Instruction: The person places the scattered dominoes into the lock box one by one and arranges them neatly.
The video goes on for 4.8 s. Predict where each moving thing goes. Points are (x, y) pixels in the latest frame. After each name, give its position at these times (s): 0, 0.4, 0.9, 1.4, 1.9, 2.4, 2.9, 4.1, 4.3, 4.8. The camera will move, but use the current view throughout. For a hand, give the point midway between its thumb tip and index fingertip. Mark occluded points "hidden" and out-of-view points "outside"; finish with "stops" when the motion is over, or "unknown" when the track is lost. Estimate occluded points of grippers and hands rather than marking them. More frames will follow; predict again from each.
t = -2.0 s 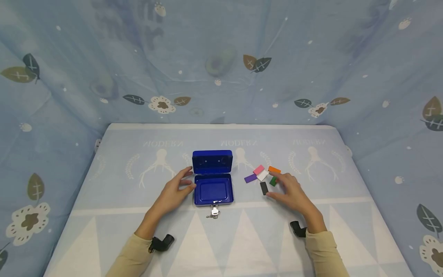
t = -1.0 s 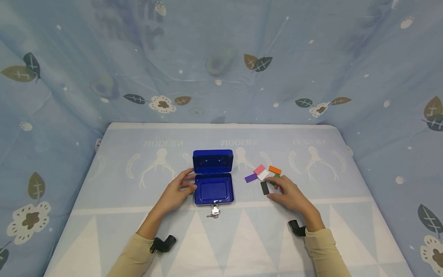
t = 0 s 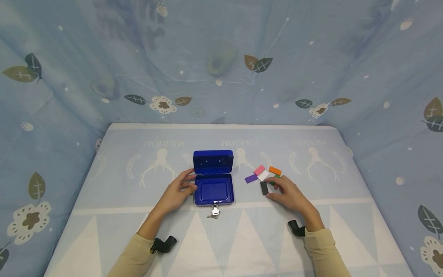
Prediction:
black domino: (264, 188) (262, 187) (257, 186) (253, 185) (247, 184) (241, 184) (235, 184) (215, 186) (212, 186) (205, 188)
right hand: (265, 189) (262, 189) (257, 188) (252, 187) (248, 186) (241, 186) (234, 186) (215, 188) (212, 188) (204, 189)

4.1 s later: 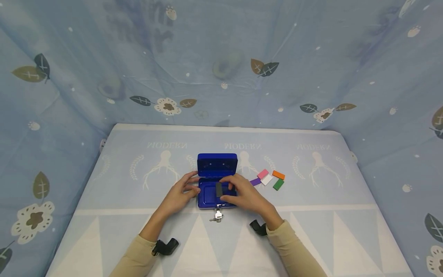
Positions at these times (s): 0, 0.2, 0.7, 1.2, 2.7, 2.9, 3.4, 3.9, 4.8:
black domino: (219, 189) (216, 189) (209, 191) (205, 192) stops
right hand: (218, 191) (216, 191) (208, 192) (204, 193) (213, 189) (217, 188) (231, 185) (243, 184) (259, 180)

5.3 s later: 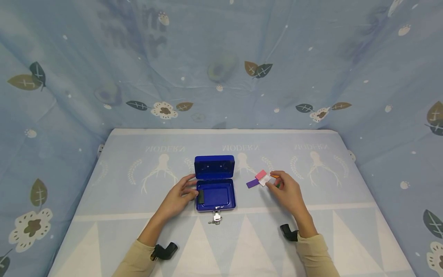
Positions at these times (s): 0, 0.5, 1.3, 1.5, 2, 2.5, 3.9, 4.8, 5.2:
green domino: (277, 185) (277, 185) (277, 185) (276, 184) (277, 185) (277, 185) (259, 184) (244, 186) (238, 186)
right hand: (267, 180) (273, 179) (278, 183) (279, 185) (278, 187) (278, 187) (259, 186) (243, 188) (237, 189)

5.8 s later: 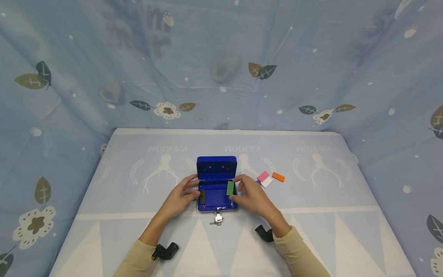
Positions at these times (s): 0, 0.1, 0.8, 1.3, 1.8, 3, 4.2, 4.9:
green domino: (230, 188) (229, 188) (216, 191) (211, 193) (208, 195) stops
right hand: (229, 190) (228, 190) (216, 192) (209, 195) (208, 196) (216, 194) (243, 187) (259, 181)

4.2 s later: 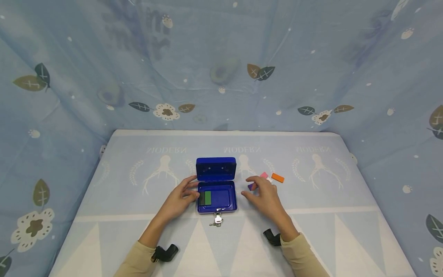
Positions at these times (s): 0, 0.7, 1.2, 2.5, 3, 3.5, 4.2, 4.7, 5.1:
white domino: (269, 180) (269, 180) (269, 180) (266, 183) (264, 183) (256, 184) (244, 188) (236, 189) (230, 190)
right hand: (242, 188) (259, 182) (265, 181) (268, 185) (263, 184) (255, 186) (243, 190) (235, 191) (229, 191)

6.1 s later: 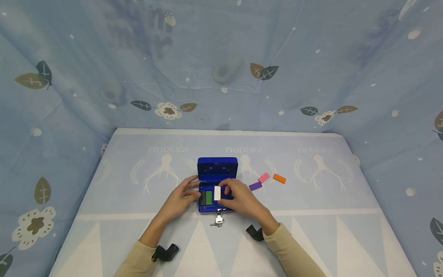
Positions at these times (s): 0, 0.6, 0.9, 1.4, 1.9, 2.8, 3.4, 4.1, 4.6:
right hand: (216, 195) (213, 197) (213, 198) (214, 198) (214, 199) (229, 191) (248, 190) (262, 187) (258, 187)

